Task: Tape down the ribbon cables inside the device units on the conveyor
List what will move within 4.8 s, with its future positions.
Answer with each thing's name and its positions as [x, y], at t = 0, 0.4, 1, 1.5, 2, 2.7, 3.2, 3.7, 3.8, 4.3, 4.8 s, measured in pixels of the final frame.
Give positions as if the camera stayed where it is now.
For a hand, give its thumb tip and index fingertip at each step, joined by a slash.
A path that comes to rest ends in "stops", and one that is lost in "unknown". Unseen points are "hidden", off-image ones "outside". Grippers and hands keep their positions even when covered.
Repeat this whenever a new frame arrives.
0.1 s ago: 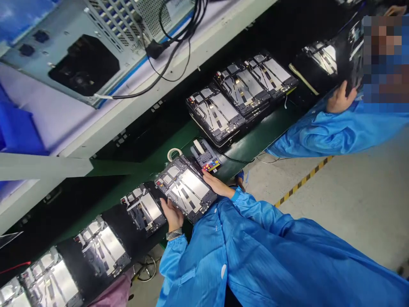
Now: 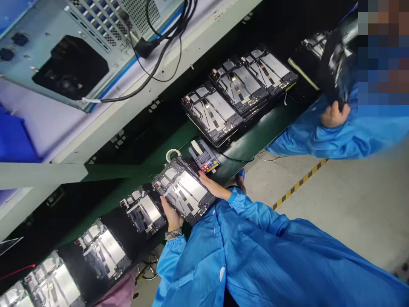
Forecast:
stack of open tablet units: [184, 190] [186, 189] [194, 181] [192, 184] [192, 186] [180, 200] [180, 199] [182, 194] [183, 193] [182, 201] [182, 201]
open tablet unit: [184, 190] [186, 189] [194, 181] [191, 184] [192, 186] [179, 201] [180, 199] [182, 195] [182, 194] [183, 198] [183, 198]
short white tape strip: hidden hidden hidden hidden hidden hidden hidden hidden [215, 172] [216, 174] [223, 175]
short white tape strip: hidden hidden hidden hidden hidden hidden hidden hidden hidden [221, 169] [233, 171]
left hand: [160, 197]/[172, 188] [162, 197]/[174, 187] [176, 206]/[184, 197] [178, 206]/[184, 197] [173, 208]/[183, 197] [156, 201]/[161, 189] [150, 200]/[159, 188] unknown
right hand: [199, 178]/[197, 171] [197, 179]/[197, 170] [204, 193]/[204, 178] [205, 195]/[206, 178] [207, 197]/[205, 178] [191, 184]/[192, 165] [205, 174]/[204, 167] [218, 171]/[219, 172] [215, 171]/[218, 173] [218, 172]/[221, 172] [223, 175]/[231, 173]

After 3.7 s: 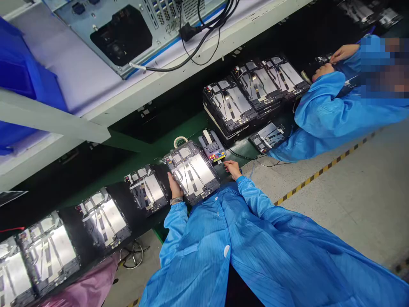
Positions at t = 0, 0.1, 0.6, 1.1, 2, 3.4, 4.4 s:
short white tape strip: hidden [221, 163] [221, 165] [229, 166] [194, 135] hidden hidden
short white tape strip: hidden hidden [227, 161] [239, 163] [195, 125] [178, 134] [175, 131]
right hand: [224, 163]/[225, 163] [221, 162]/[223, 164] [223, 164]/[226, 164] [229, 166]/[237, 165] [195, 146]/[195, 128] [195, 152]/[181, 138] [193, 156]/[178, 134]

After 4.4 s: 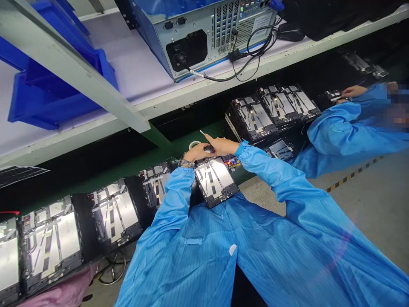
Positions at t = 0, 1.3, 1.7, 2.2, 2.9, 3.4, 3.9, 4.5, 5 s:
short white tape strip: [202, 132] [184, 152] [185, 155] [190, 156] [192, 162] hidden hidden hidden hidden
left hand: [215, 156]/[213, 147] [194, 166]/[188, 158] [194, 165]/[188, 157] [194, 165]/[188, 157] [194, 166]/[190, 158] [194, 166]/[192, 159] [194, 166]/[192, 159] [194, 165]/[194, 162] [194, 166]/[194, 162]
right hand: [215, 158]/[204, 136] [196, 162]/[185, 154] [198, 160]/[184, 153] [200, 162]/[190, 152] [200, 169]/[194, 166] [202, 167]/[195, 165] [202, 165]/[195, 166] [203, 161]/[195, 166] [205, 165]/[197, 163]

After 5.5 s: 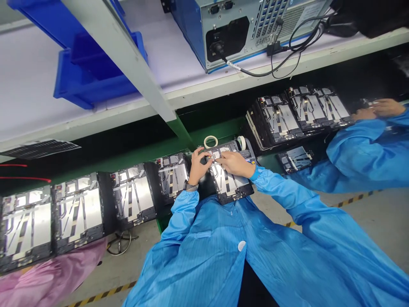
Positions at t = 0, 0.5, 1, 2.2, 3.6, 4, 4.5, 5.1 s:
open tablet unit: [230, 172] [228, 171] [225, 174] [172, 181] [174, 178] [173, 175] stops
left hand: [211, 159]/[212, 156] [223, 181]/[210, 167] [220, 179]/[209, 167] [168, 192]/[163, 186] [185, 196]/[184, 194] [201, 192]/[203, 188] [213, 159]/[212, 153] [231, 153]/[228, 143]
right hand: [222, 162]/[217, 161] [243, 177]/[242, 167] [238, 178]/[240, 165] [187, 186]/[189, 177] unknown

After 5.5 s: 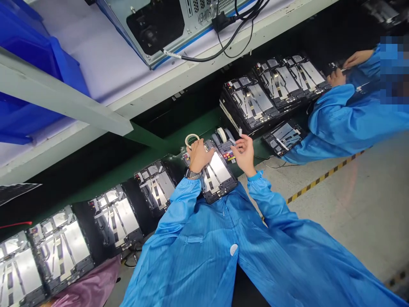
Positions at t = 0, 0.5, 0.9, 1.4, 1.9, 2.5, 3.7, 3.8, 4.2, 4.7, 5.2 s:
short white tape strip: [240, 131] [201, 122] [199, 129] [197, 131] [198, 125] [213, 126] [181, 153] [184, 153] [188, 159] hidden hidden
left hand: [213, 148]/[206, 138] [210, 150]/[204, 142] [208, 149]/[205, 144] [209, 149]/[204, 143] [210, 149]/[204, 143] [195, 144]/[194, 139] [189, 162]/[185, 155] [190, 162]/[185, 155] [189, 163]/[182, 156] [188, 164]/[188, 158] [188, 164]/[189, 159]
right hand: [231, 147]/[239, 135] [210, 147]/[203, 123] [214, 147]/[200, 133] [209, 150]/[199, 135] [211, 150]/[199, 127] [209, 152]/[211, 130] [192, 159]/[180, 154] [192, 159]/[183, 151] [192, 171]/[189, 166] [193, 162]/[189, 164] [197, 165]/[191, 169]

